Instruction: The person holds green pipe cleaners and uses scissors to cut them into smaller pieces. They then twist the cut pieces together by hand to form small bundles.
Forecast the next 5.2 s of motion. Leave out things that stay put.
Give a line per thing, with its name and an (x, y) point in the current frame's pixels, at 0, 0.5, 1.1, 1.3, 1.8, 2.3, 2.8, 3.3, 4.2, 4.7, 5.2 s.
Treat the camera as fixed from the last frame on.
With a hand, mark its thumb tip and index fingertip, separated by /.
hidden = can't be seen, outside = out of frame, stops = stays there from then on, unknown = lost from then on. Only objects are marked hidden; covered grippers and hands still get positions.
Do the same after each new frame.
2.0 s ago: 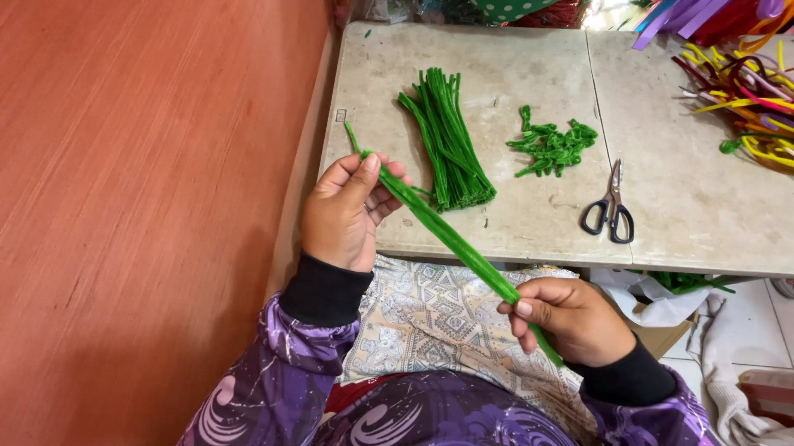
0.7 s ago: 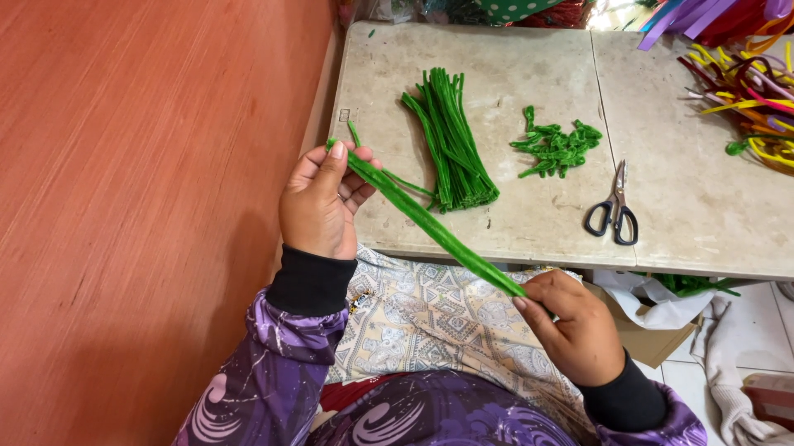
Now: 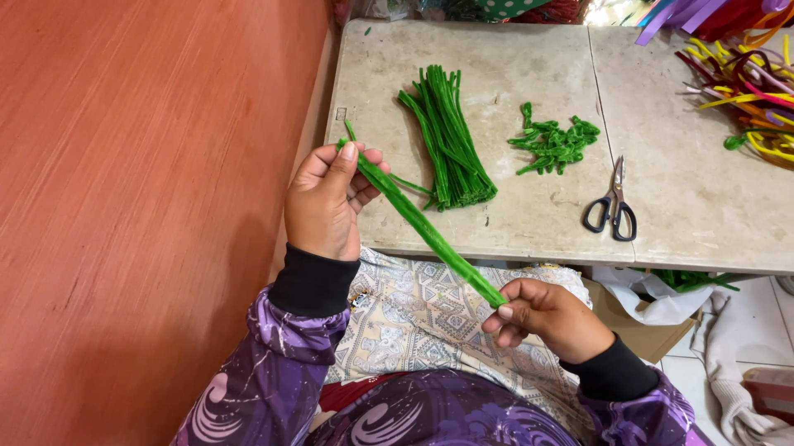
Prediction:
left hand: (352, 146)/(357, 154) (349, 150)/(356, 155) (339, 148)/(350, 155) (342, 138)/(351, 141) (345, 150)/(347, 154) (343, 154)/(353, 158) (399, 186)/(410, 173) (441, 229)/(444, 231) (439, 231)/(430, 238) (438, 232)/(435, 235) (430, 239)/(439, 232)
right hand: (501, 311)/(502, 309) (499, 315)/(503, 316) (489, 305)/(491, 307) (487, 297)/(490, 303) (498, 297)/(501, 302) (497, 300)/(501, 306) (495, 304)/(499, 310) (498, 305)/(501, 310) (495, 310)/(499, 316) (489, 314)/(492, 319) (487, 316)/(491, 321)

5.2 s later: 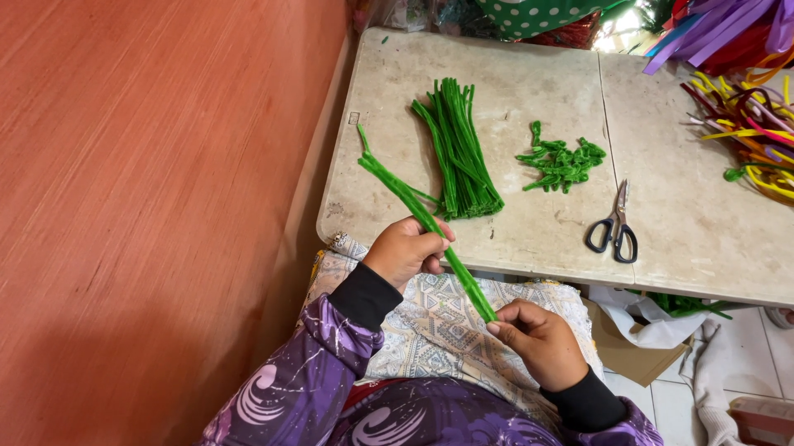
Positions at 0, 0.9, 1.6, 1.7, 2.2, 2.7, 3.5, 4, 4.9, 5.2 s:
pair of green pipe cleaners: (438, 235) (466, 231) (448, 231) (445, 231) (453, 230) (447, 236) (450, 247) (455, 248) (451, 253) (449, 252)
left hand: (440, 246)/(449, 240) (459, 239)/(461, 235) (455, 237)/(455, 239) (452, 239)/(454, 240) (461, 238)/(460, 240) (453, 235)/(453, 236) (417, 183)/(435, 199) (406, 187)/(410, 186) (403, 192)/(399, 173) (400, 186)/(393, 169)
right hand: (491, 326)/(494, 331) (490, 326)/(493, 331) (490, 327)/(492, 331) (489, 327)/(492, 332) (488, 329)/(491, 334) (494, 334)/(497, 335) (499, 337)/(502, 339) (507, 337)/(512, 340) (522, 341)/(526, 344) (523, 341)/(528, 344)

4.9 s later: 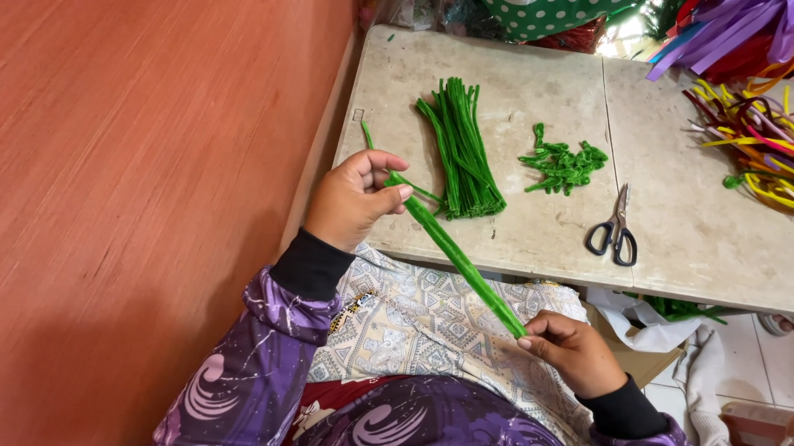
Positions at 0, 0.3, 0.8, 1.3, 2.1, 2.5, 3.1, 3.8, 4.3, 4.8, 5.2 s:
pair of green pipe cleaners: (454, 253) (453, 251) (449, 226) (454, 233) (512, 268) (504, 276) (507, 267) (515, 268) (528, 249) (523, 253) (496, 223)
left hand: (409, 190)/(406, 171) (406, 184)/(400, 167) (411, 156)/(406, 130) (424, 143)/(420, 122) (549, 198)/(562, 166) (555, 202)/(572, 169) (581, 197)/(590, 170) (601, 212)/(610, 169) (520, 247)/(524, 236) (518, 263)/(520, 252) (502, 225)/(498, 222)
right hand: (521, 342)/(525, 345) (523, 343)/(528, 345) (498, 321)/(501, 318) (495, 342)/(499, 343) (500, 301)/(492, 287) (493, 291)/(490, 295) (487, 285)/(493, 292) (496, 278)/(499, 283) (531, 250)/(536, 251) (528, 248)/(534, 250) (509, 270)/(512, 236)

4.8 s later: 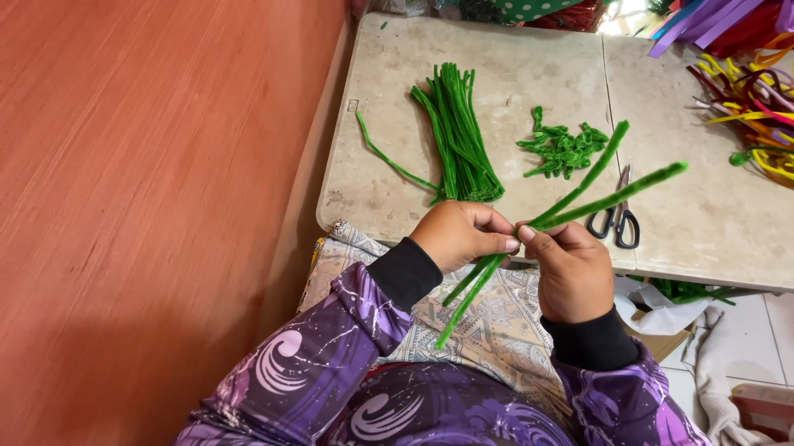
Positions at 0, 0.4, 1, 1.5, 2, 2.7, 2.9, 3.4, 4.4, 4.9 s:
black-handled scissors: (618, 212) (618, 212) (618, 212) (618, 212) (620, 207) (611, 230) (635, 248) (579, 220) (601, 226) (561, 269)
pair of green pipe cleaners: (519, 233) (490, 204) (482, 194) (491, 204) (469, 211) (469, 219) (481, 221) (503, 252) (513, 240) (479, 203)
left hand: (513, 244)/(515, 232) (496, 206)/(492, 203) (496, 190)/(485, 195) (503, 213)/(492, 214) (475, 216)/(461, 217) (469, 232)/(461, 235) (486, 230)/(477, 229) (498, 265)/(493, 260) (498, 241)/(499, 237) (473, 208)/(473, 206)
right hand: (523, 228)/(529, 230) (503, 250)/(507, 216) (490, 286)/(486, 286) (468, 294)/(468, 274) (600, 236)/(625, 227) (608, 244)/(614, 255) (593, 244)/(590, 258) (516, 248)/(521, 226) (536, 231)/(543, 225) (538, 277)/(530, 267)

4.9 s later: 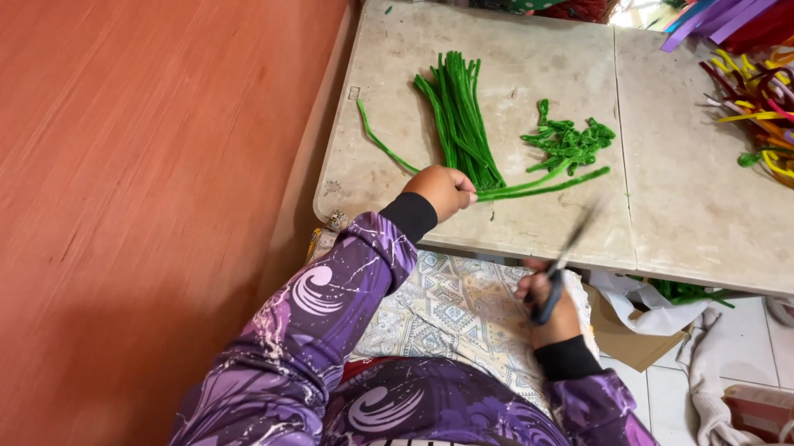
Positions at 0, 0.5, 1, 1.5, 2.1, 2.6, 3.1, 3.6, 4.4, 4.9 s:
black-handled scissors: (558, 266) (520, 260) (523, 258) (526, 253) (527, 250) (518, 247) (519, 229) (543, 220) (568, 200) (578, 211)
pair of green pipe cleaners: (478, 196) (506, 215) (508, 223) (508, 224) (503, 221) (481, 223) (471, 224) (416, 226) (420, 186) (415, 192)
short green pipe cleaner piece: hidden hidden hidden hidden hidden (527, 194) (527, 194) (527, 194) (527, 194) (511, 192)
left hand: (472, 201)/(472, 199) (496, 216)/(494, 216) (499, 226)/(498, 225) (499, 227)/(499, 226) (492, 225)/(494, 224) (479, 228)/(480, 229) (467, 228)/(468, 230) (433, 198)/(429, 198) (443, 175)/(441, 172) (485, 225)/(484, 225)
right hand: (534, 274)/(527, 262) (488, 292)/(489, 274) (491, 286)/(487, 267) (494, 283)/(486, 268) (496, 258)/(488, 285) (488, 254)/(485, 287) (487, 235)/(494, 253) (514, 219)/(511, 236) (552, 196)/(537, 210) (554, 215)/(538, 227)

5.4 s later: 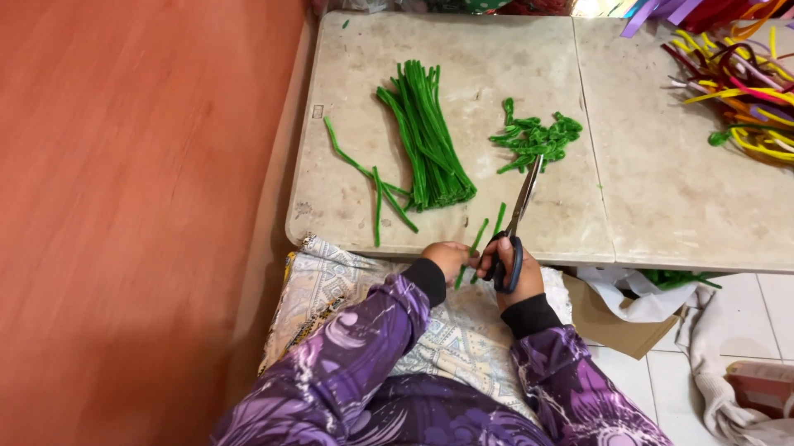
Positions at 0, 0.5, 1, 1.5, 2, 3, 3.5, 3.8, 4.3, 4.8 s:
black-handled scissors: (514, 228) (476, 264) (523, 281) (532, 261) (519, 260) (526, 255) (540, 266) (550, 267) (573, 260) (579, 255)
short green pipe cleaner piece: (471, 251) (439, 290) (417, 296) (436, 323) (429, 315) (432, 321) (438, 320) (449, 310) (473, 294) (487, 283)
short green pipe cleaner piece: (491, 240) (436, 322) (413, 325) (449, 315) (444, 318) (440, 318) (446, 318) (457, 308) (480, 293) (493, 283)
left hand: (469, 260)/(471, 254) (445, 291)/(448, 288) (433, 289)/(433, 289) (450, 326)/(453, 320) (446, 317)/(446, 308) (444, 315)/(456, 308) (451, 321)/(455, 307) (453, 319)/(453, 305) (476, 292)/(477, 281) (479, 281)/(481, 278)
right hand: (500, 236)/(486, 247) (477, 276)/(455, 292) (474, 316)/(487, 301) (468, 291)/(491, 280) (461, 299)/(486, 287) (465, 291)/(488, 283) (471, 280)/(495, 277) (482, 277)/(510, 275) (501, 263)/(529, 265) (504, 261)/(532, 263)

